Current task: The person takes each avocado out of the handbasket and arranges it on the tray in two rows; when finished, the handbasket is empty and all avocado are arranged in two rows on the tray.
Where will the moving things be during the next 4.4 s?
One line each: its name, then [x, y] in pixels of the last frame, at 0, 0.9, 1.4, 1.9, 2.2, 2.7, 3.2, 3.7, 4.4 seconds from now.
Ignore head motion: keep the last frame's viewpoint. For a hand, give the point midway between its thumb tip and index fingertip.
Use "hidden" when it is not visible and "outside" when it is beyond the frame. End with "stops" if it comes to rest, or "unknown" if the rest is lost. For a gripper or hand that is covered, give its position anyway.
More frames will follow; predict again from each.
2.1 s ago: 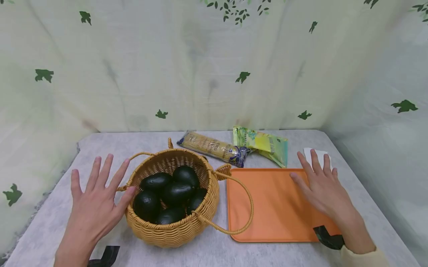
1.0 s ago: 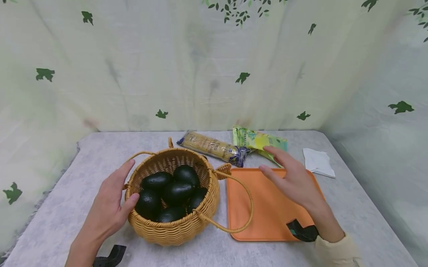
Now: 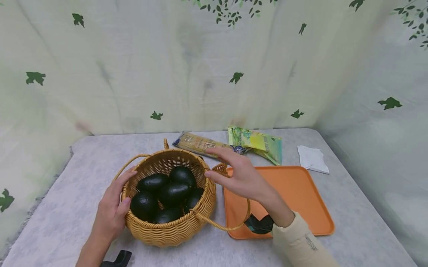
right hand: [200, 163] [164, 165] [154, 166] [155, 178] [151, 186] [154, 192] [157, 193] stops

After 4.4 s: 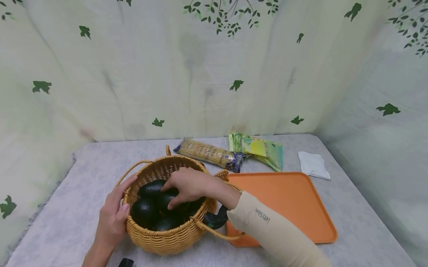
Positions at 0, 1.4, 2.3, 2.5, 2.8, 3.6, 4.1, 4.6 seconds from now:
dark green avocado: [174, 200] [174, 186] [197, 175] [203, 174] [214, 171] [230, 166] [238, 163] [238, 168]
right hand: [159, 200] [170, 181] [196, 170] [204, 169] [214, 166] [228, 162] [234, 159] [233, 163]

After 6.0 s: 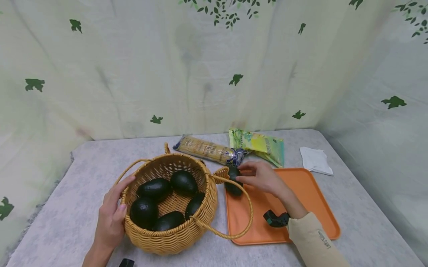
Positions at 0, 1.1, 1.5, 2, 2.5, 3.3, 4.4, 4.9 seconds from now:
right hand: [230, 173] [229, 170] [228, 161] [215, 153] [197, 149] [164, 156] [137, 177] [138, 183]

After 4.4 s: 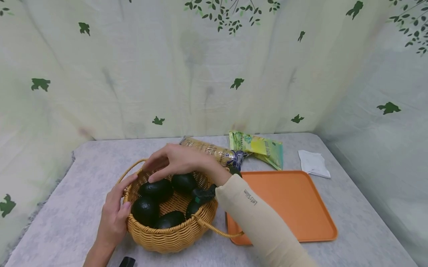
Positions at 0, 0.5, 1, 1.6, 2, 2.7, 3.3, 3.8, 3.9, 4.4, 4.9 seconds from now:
dark green avocado: [156, 190] [156, 190] [156, 190] [155, 190] [155, 190] [159, 193] [161, 195] [165, 196] [167, 195] [167, 197] [168, 194]
right hand: [141, 175] [141, 182] [142, 183] [147, 188] [148, 188] [151, 191] [151, 194] [152, 196] [152, 197] [153, 191] [154, 195]

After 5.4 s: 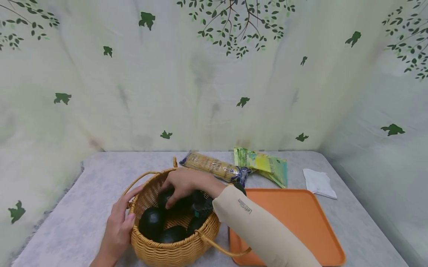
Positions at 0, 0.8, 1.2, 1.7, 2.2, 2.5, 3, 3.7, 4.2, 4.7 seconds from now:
dark green avocado: [172, 200] [176, 194] [179, 194] [189, 194] [198, 194] [203, 193] [211, 190] [236, 177] [251, 175] [258, 178]
right hand: [156, 200] [164, 194] [169, 192] [182, 192] [195, 193] [200, 193] [207, 190] [233, 176] [247, 174] [253, 176]

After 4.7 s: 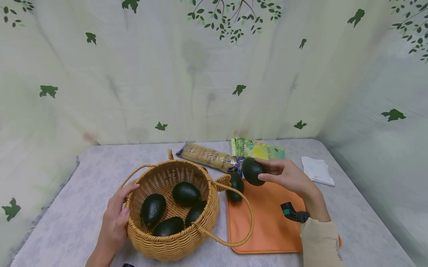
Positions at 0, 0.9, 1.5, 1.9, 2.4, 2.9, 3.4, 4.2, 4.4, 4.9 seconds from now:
dark green avocado: [253, 171] [254, 185] stops
right hand: [249, 168] [249, 182] [250, 182] [250, 178] [240, 165] [220, 159] [194, 162] [171, 168] [165, 170] [154, 174]

